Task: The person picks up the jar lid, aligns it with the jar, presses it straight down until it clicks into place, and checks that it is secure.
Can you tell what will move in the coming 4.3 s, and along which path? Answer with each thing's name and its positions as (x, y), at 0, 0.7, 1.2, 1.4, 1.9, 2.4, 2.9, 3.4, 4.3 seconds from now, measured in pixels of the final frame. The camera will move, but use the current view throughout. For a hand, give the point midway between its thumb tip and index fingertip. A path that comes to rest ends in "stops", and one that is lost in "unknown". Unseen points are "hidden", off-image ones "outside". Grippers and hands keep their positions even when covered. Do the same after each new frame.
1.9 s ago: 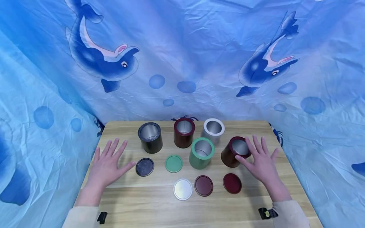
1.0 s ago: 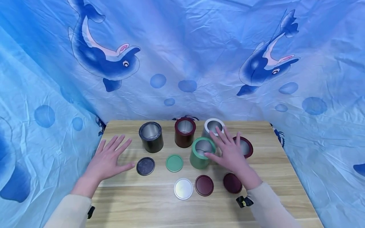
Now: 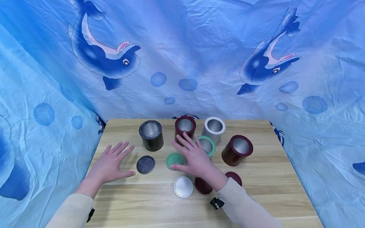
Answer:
left hand: (130, 161) (131, 165) (133, 167) (134, 167) (135, 167) stops
right hand: (168, 155) (153, 163) (149, 165) stops

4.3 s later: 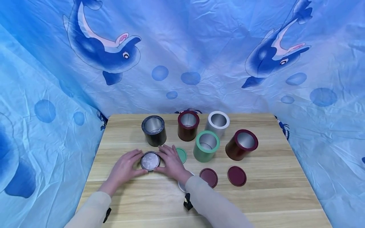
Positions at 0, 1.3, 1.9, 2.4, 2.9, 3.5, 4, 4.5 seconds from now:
black round jar lid: (151, 161) (153, 145) (151, 135) (151, 128) stops
left hand: (141, 164) (142, 148) (141, 136) (140, 129) stops
right hand: (151, 162) (155, 146) (154, 135) (153, 128) (153, 124) stops

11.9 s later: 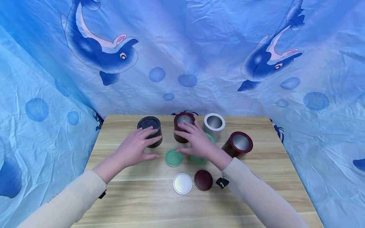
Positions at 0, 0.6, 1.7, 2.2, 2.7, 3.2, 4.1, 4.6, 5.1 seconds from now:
green round jar lid: (174, 158) (174, 158) (174, 158) (174, 158) (173, 157) (173, 157) (166, 164) (163, 166) (161, 166)
left hand: (156, 149) (159, 160) (165, 160) (167, 159) (169, 158) (169, 158) (161, 165) (158, 167) (155, 167)
right hand: (172, 143) (173, 154) (170, 169) (171, 172) (173, 171) (173, 170) (167, 168) (162, 166) (162, 166)

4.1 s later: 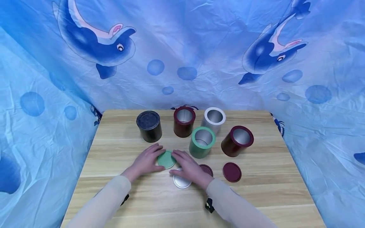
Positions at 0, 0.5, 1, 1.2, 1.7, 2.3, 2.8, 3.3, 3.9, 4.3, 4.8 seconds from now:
green round jar lid: (166, 160) (162, 161) (161, 162) (161, 162) (161, 162) (161, 163) (160, 161) (158, 159) (172, 147) (183, 141) (193, 138)
left hand: (161, 160) (157, 162) (155, 163) (153, 163) (153, 163) (153, 164) (152, 163) (149, 161) (163, 148) (174, 142) (185, 139)
right hand: (167, 163) (162, 162) (162, 162) (161, 162) (160, 162) (160, 163) (160, 161) (158, 159) (172, 148) (183, 142) (195, 140)

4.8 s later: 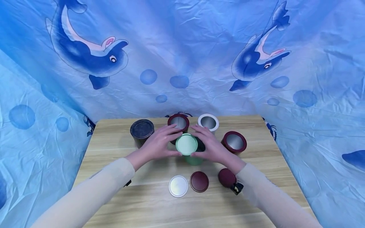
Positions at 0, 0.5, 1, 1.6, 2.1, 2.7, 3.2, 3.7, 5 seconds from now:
green round jar lid: (186, 144) (192, 143) (193, 142) (194, 143) (197, 144) stops
left hand: (178, 145) (184, 143) (185, 142) (186, 143) (191, 144) stops
right hand: (188, 146) (193, 144) (194, 143) (195, 143) (199, 145) (198, 145) unknown

